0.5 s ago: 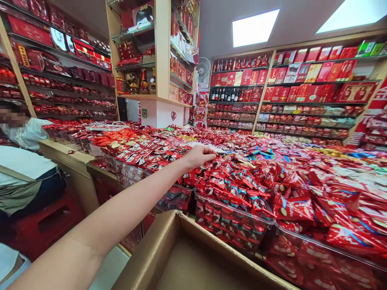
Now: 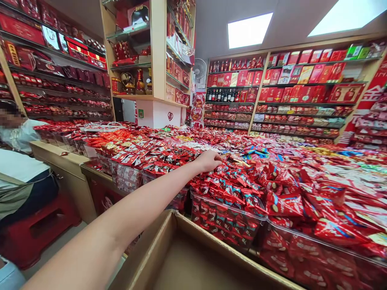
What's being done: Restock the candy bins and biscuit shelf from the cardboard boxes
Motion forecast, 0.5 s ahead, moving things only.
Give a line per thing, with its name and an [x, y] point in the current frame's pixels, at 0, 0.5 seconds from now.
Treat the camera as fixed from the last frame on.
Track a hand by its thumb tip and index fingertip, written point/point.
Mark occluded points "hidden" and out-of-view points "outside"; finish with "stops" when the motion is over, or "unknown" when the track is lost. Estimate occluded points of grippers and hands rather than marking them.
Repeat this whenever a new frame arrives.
left hand: [223, 164]/[222, 165] [244, 212]/[252, 211]

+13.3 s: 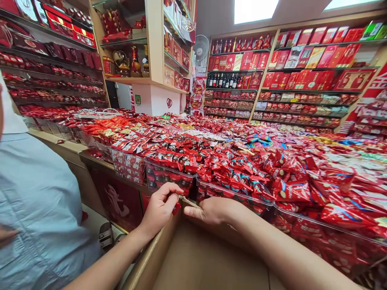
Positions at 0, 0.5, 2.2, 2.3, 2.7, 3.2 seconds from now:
small red wrapped candy: hidden [222, 227] [214, 171] [213, 170] [212, 172] hidden
small red wrapped candy: [176, 208] [197, 255] hidden hidden hidden [220, 229]
left hand: [178, 193]/[182, 193] [223, 238]/[228, 221] [212, 170]/[214, 171] [213, 170]/[214, 172] [213, 171]/[213, 172] [241, 199]/[235, 199]
right hand: [184, 209]/[199, 215] [238, 233]/[220, 223] unknown

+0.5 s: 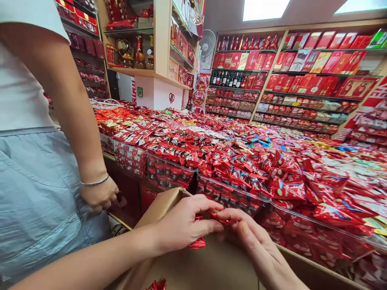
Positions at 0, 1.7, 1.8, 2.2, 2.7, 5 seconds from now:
small red wrapped candy: [221, 217] [215, 166] [214, 165] [213, 168] hidden hidden
small red wrapped candy: [197, 242] hidden hidden hidden [219, 220] [221, 172]
left hand: [222, 228]/[226, 213] [213, 165]/[215, 167] [214, 165]/[215, 167] [213, 167]/[213, 168] [240, 193]/[234, 193] [222, 172]/[225, 169]

